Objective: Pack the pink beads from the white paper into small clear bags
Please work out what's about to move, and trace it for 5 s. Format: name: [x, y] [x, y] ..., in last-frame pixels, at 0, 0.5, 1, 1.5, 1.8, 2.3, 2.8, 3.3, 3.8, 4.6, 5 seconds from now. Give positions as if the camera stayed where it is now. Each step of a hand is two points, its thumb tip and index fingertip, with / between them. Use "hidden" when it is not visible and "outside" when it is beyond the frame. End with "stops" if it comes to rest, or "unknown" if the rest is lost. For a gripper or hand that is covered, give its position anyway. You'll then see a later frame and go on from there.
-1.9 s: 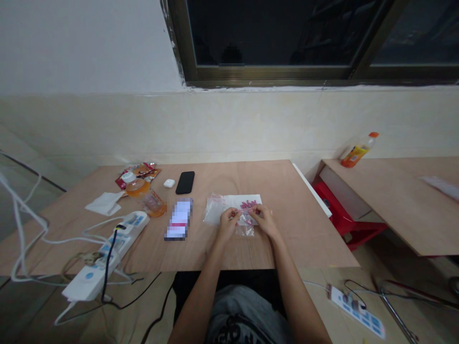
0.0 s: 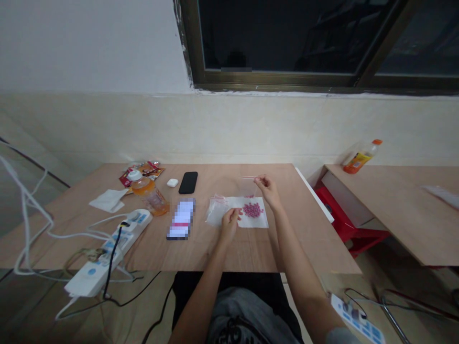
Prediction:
small clear zip bag: [248, 188] [234, 184] stops
small clear zip bag: hidden hidden hidden [218, 205] [220, 207] [221, 206] [220, 207] [241, 213] stops
left hand: [238, 210]/[242, 213] [241, 212]/[243, 215] [242, 212]/[244, 214] [229, 208]/[224, 205] [228, 210]/[211, 201] [229, 210]/[213, 202] [229, 210]/[213, 202] [249, 219]/[241, 205] stops
right hand: [255, 179]/[254, 182] [238, 175]/[239, 179] [256, 190]/[255, 188] [266, 203]/[264, 203] [266, 203]/[264, 204] [266, 203]/[264, 204] [266, 204]/[263, 204] [266, 205]/[263, 204] [266, 210]/[262, 208] [257, 210]/[255, 210] [256, 207]/[253, 207]

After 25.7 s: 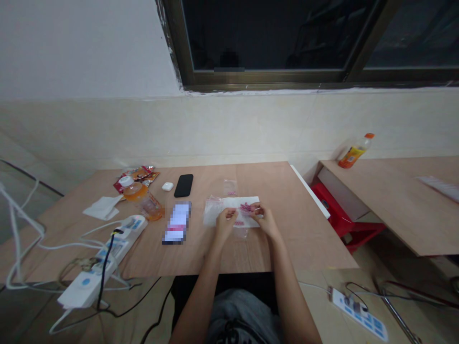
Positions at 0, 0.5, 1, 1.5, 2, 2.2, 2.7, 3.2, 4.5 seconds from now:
small clear zip bag: [242, 225] [241, 226] [242, 228] [241, 227] [243, 225] [242, 219] [241, 191] stops
small clear zip bag: hidden hidden hidden hidden hidden hidden hidden [212, 208] [227, 211]
left hand: [239, 214]/[237, 211] [236, 214]/[236, 216] [240, 217]/[239, 219] [244, 217]/[243, 219] [243, 217]/[244, 219] [239, 213]/[241, 215] [223, 213]/[222, 211] [220, 215]/[220, 215] [235, 216]/[226, 201]
right hand: [249, 213]/[251, 209] [250, 217]/[251, 208] [252, 217]/[253, 210] [248, 217]/[251, 207] [248, 216]/[251, 208] [248, 215]/[249, 207] [247, 192]/[247, 198] [247, 186]/[249, 186] [258, 202]/[258, 201]

